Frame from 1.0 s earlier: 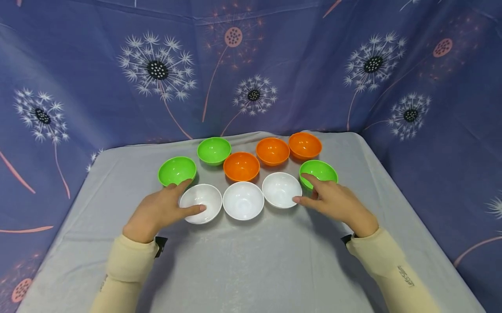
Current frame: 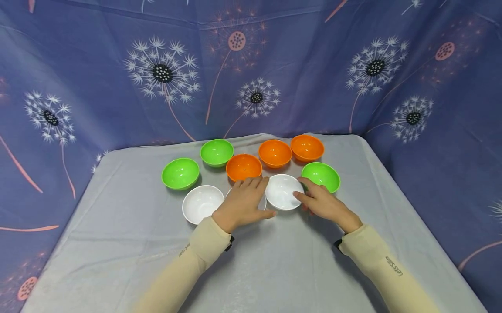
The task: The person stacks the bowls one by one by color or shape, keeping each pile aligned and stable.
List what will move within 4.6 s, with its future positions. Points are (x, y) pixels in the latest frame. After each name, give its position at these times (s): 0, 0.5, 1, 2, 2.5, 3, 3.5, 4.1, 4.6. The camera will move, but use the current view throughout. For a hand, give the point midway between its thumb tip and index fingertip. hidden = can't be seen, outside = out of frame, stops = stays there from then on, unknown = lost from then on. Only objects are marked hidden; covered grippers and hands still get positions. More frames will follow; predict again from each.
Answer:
white plastic bowl: (284, 192) (285, 192) (285, 192) (279, 196) (270, 209) (263, 228) (262, 244) (262, 255) (260, 257)
left hand: (277, 196) (280, 197) (281, 196) (277, 202) (270, 209) (261, 235) (258, 252) (258, 263) (256, 267)
right hand: (299, 188) (301, 189) (302, 190) (299, 192) (285, 206) (276, 234) (273, 250) (273, 261) (272, 263)

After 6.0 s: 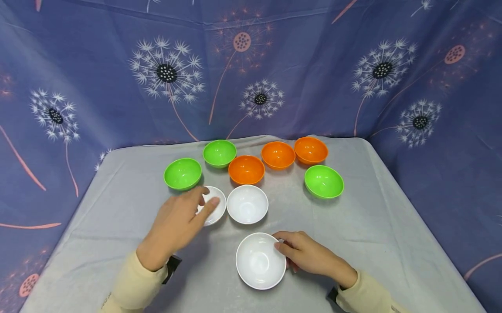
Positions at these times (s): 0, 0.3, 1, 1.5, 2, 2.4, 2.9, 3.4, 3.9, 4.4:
white plastic bowl: (206, 206) (206, 206) (206, 206) (206, 206) (205, 206) (206, 206) (205, 205) (207, 205) (219, 213) (233, 225)
left hand: (217, 199) (176, 184) (191, 200) (194, 204) (192, 204) (192, 203) (190, 202) (192, 201) (203, 206) (216, 215)

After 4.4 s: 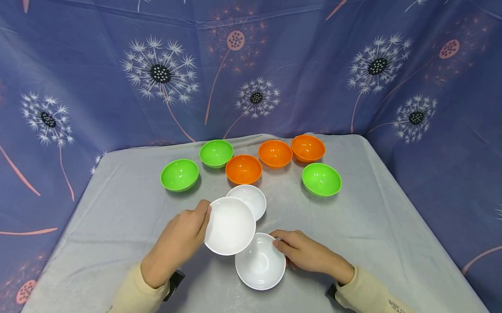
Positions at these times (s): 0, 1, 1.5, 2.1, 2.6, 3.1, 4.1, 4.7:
white plastic bowl: (229, 226) (240, 240) (243, 247) (248, 250) (254, 255) (257, 257) (258, 262) hidden
left hand: (213, 216) (224, 226) (230, 230) (235, 229) (240, 235) (242, 240) (244, 245) unknown

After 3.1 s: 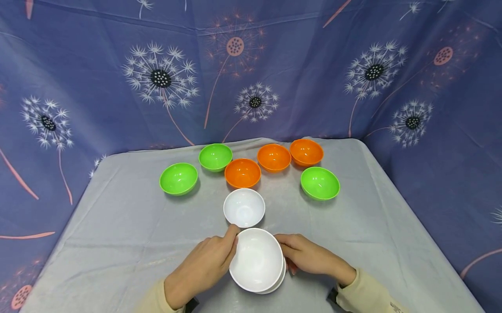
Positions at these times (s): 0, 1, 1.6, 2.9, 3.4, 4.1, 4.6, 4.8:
right hand: (275, 253) (272, 249) (274, 250) (273, 249) (274, 249) (273, 249) (271, 266) (272, 269)

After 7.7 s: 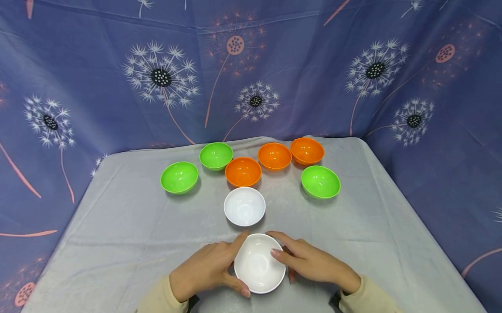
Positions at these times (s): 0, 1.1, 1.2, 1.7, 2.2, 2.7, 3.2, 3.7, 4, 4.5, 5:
left hand: (254, 270) (232, 196) (233, 197) (238, 203) (235, 203) stops

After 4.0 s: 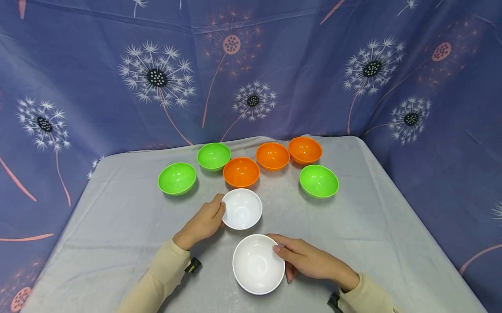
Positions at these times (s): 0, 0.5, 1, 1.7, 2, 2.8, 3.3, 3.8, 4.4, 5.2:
white plastic bowl: (242, 209) (243, 209) (243, 210) (244, 213) (244, 212) (246, 214) (247, 217) (248, 219) (249, 221) (250, 226)
left hand: (230, 206) (231, 204) (231, 204) (232, 206) (233, 206) (234, 207) (235, 209) (236, 210) (237, 211) (238, 214)

